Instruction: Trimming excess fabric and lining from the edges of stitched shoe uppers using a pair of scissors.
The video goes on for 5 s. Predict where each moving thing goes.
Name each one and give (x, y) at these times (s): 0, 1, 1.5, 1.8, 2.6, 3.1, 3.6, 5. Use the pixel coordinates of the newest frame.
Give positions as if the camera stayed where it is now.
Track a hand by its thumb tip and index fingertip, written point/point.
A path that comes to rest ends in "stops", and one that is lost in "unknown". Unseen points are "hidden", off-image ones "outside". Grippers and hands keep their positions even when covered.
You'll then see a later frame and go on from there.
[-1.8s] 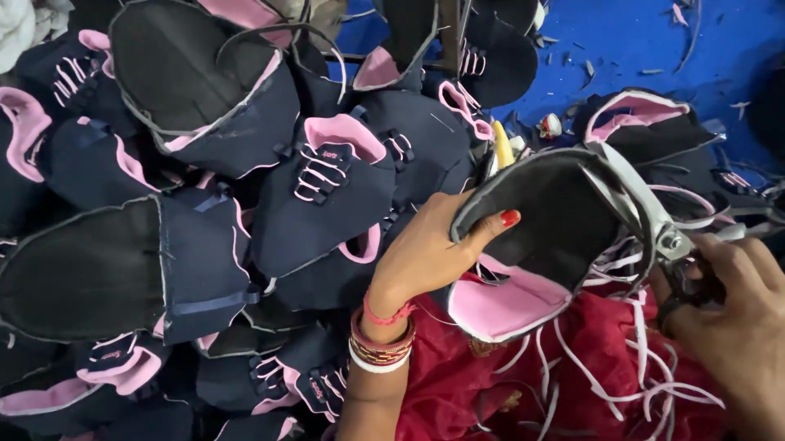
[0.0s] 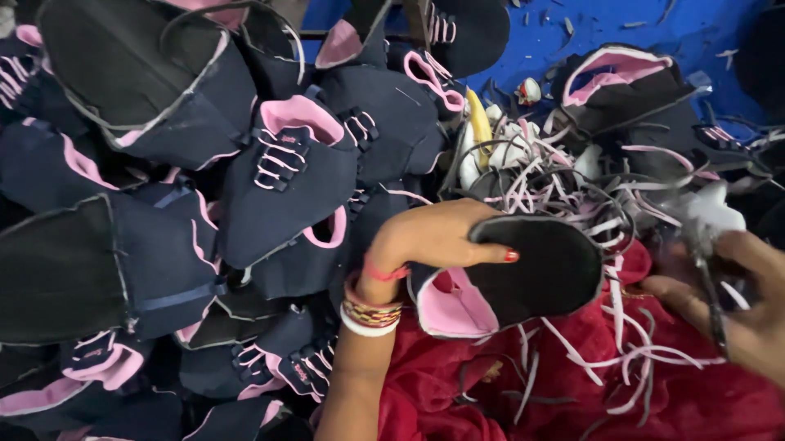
large metal scissors: hidden (644, 268) (635, 271) (626, 275) (618, 275) (618, 269) (614, 255) (678, 229)
navy shoe upper with pink lining: (509, 276) (498, 269) (494, 279) (491, 286) (498, 303) (508, 308) (514, 314) hidden
navy shoe upper with pink lining: (623, 89) (623, 89) (623, 89) (623, 89) (623, 89) (623, 89) (623, 89) (609, 35)
left hand: (513, 264)/(513, 244) (457, 232)/(475, 207) (461, 246)/(476, 217) (464, 252)/(483, 230) (474, 261)/(497, 237) (487, 265)/(500, 238) (491, 269)/(493, 249) (578, 65)/(571, 76)

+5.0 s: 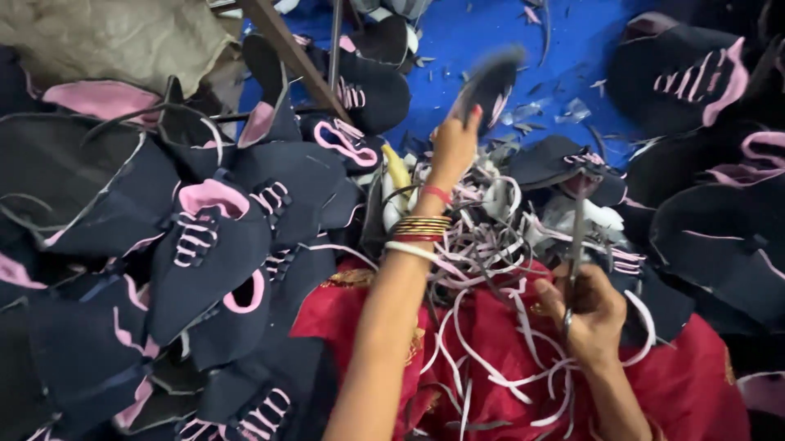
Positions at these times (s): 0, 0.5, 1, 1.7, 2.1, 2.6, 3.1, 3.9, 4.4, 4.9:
large metal scissors: (574, 255) (613, 163) (528, 193) (488, 219) (524, 268) (530, 284) (511, 268) (511, 271) (510, 273) (541, 289)
navy shoe upper with pink lining: (488, 93) (474, 176) (439, 217) (413, 246) (409, 247) (409, 246) (413, 248) (414, 249) (419, 249) (411, 243)
left hand: (477, 116)/(475, 124) (428, 219)/(437, 198) (409, 240)/(414, 225) (412, 228)/(418, 206) (444, 238)/(439, 211) (449, 229)/(444, 212) (437, 220)/(441, 210) (432, 232)/(429, 229) (409, 220)/(408, 208) (433, 235)/(442, 220)
right hand: (542, 286)/(559, 274) (540, 195)/(568, 186) (497, 229)/(519, 210) (480, 253)/(495, 227) (535, 311)/(549, 273) (558, 332)/(558, 287) (531, 310)/(537, 268) (564, 318)/(541, 271) (531, 312)/(538, 278) (549, 340)/(570, 300)

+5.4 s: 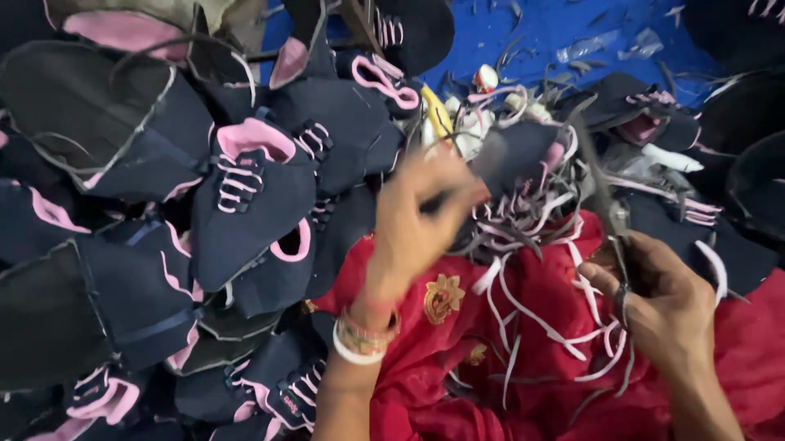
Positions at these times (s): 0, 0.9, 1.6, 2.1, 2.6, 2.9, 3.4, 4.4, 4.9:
large metal scissors: (611, 220) (605, 135) (623, 270) (616, 268) (620, 269) (610, 262) (613, 270) (602, 269) (605, 274)
navy shoe upper with pink lining: (497, 172) (553, 251) (568, 257) (568, 258) (573, 260) stops
left hand: (478, 196)/(465, 172) (506, 215)/(534, 198) (533, 227)/(523, 220) (536, 230)/(531, 220) (531, 225)/(532, 210) (528, 223)/(527, 217) (520, 231)/(524, 221) (521, 231)/(523, 222) (527, 232)/(521, 230)
right hand: (591, 271)/(615, 238) (587, 189)/(623, 161) (669, 336)/(668, 280) (669, 320)/(661, 277) (667, 322)/(664, 286) (662, 308)/(659, 273) (662, 317)/(652, 285) (658, 306)/(643, 273) (661, 313)/(655, 296)

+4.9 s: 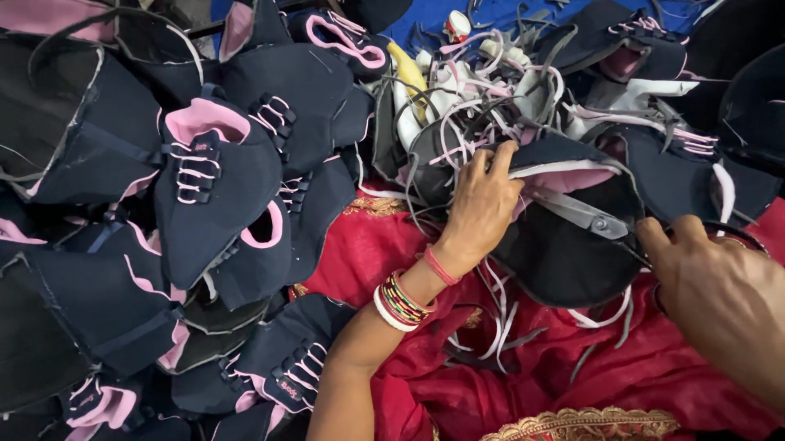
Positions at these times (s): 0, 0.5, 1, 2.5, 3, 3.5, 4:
large metal scissors: (605, 225) (595, 222) (674, 226) (539, 139) (537, 136) (535, 181) (507, 205)
navy shoe upper with pink lining: (567, 220) (568, 226) (556, 223) (472, 248) (471, 240) (414, 237) (384, 252)
left hand: (517, 191)/(511, 189) (512, 195)/(519, 183) (484, 156)/(444, 80) (368, 228)/(455, 116) (398, 200)/(476, 130) (354, 154)/(355, 133) (323, 160)/(323, 139)
right hand: (666, 260)/(659, 242) (659, 266)/(648, 235) (681, 280)/(692, 244) (509, 190)/(524, 150) (505, 190)/(529, 156) (525, 223)/(536, 185) (518, 237)/(530, 190)

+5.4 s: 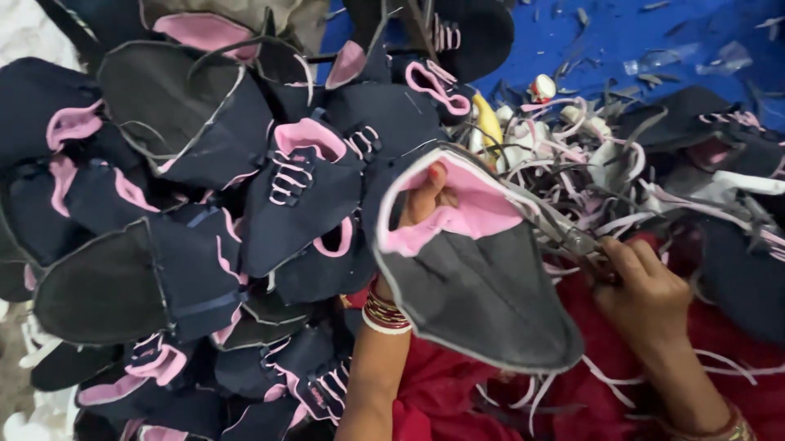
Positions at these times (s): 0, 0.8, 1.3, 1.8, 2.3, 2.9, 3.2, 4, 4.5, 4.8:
large metal scissors: (577, 243) (551, 250) (555, 243) (541, 241) (527, 237) (532, 240) (537, 231) (544, 218) (546, 222) (555, 218)
navy shoe upper with pink lining: (472, 260) (461, 265) (469, 282) (439, 241) (467, 238) (425, 252) (451, 245) (472, 222) (457, 213) (455, 215)
left hand: (438, 192)/(467, 166) (448, 188)/(457, 169) (460, 241)/(460, 196) (441, 195)/(439, 168) (442, 182)/(439, 169) (456, 196)/(456, 178) (463, 197)/(467, 175) (481, 197)/(486, 173) (486, 197)/(490, 171) (489, 198)/(493, 170)
right hand: (604, 272)/(605, 238) (545, 285)/(560, 263) (540, 267)/(578, 241) (533, 275)/(551, 253) (516, 271)/(552, 233) (551, 271)/(556, 247) (539, 259)/(557, 231) (527, 256)/(558, 234) (532, 263)/(548, 246) (541, 256)/(571, 237)

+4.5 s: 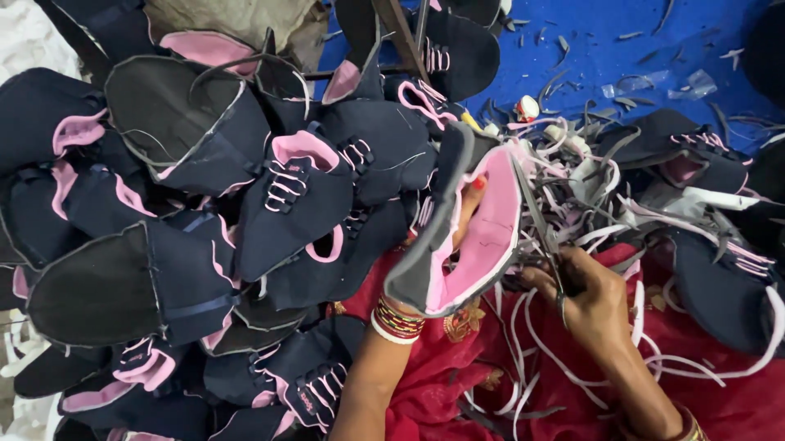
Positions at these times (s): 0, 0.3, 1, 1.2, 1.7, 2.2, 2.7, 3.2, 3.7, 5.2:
large metal scissors: (547, 239) (556, 235) (652, 220) (637, 206) (653, 241) (610, 287) (613, 286) (623, 281) (636, 277) (659, 313)
navy shoe upper with pink lining: (459, 227) (458, 229) (470, 204) (522, 271) (486, 234) (483, 230) (489, 238) (513, 256) (527, 267) (497, 314)
left hand: (488, 212)/(493, 188) (491, 213)/(496, 187) (502, 222)/(528, 229) (492, 225)/(529, 227) (452, 186)/(461, 172) (446, 183)/(453, 170) (453, 192)/(461, 178) (476, 206)/(482, 191) (493, 221)/(496, 199) (511, 280)/(510, 271)
right hand: (533, 278)/(548, 262) (541, 271)/(570, 254) (589, 258)/(595, 241) (590, 248)/(607, 227) (611, 273)/(615, 254) (598, 311)/(645, 287) (638, 321)/(646, 287) (648, 312)/(658, 283) (658, 298)/(665, 282) (698, 363)/(697, 312)

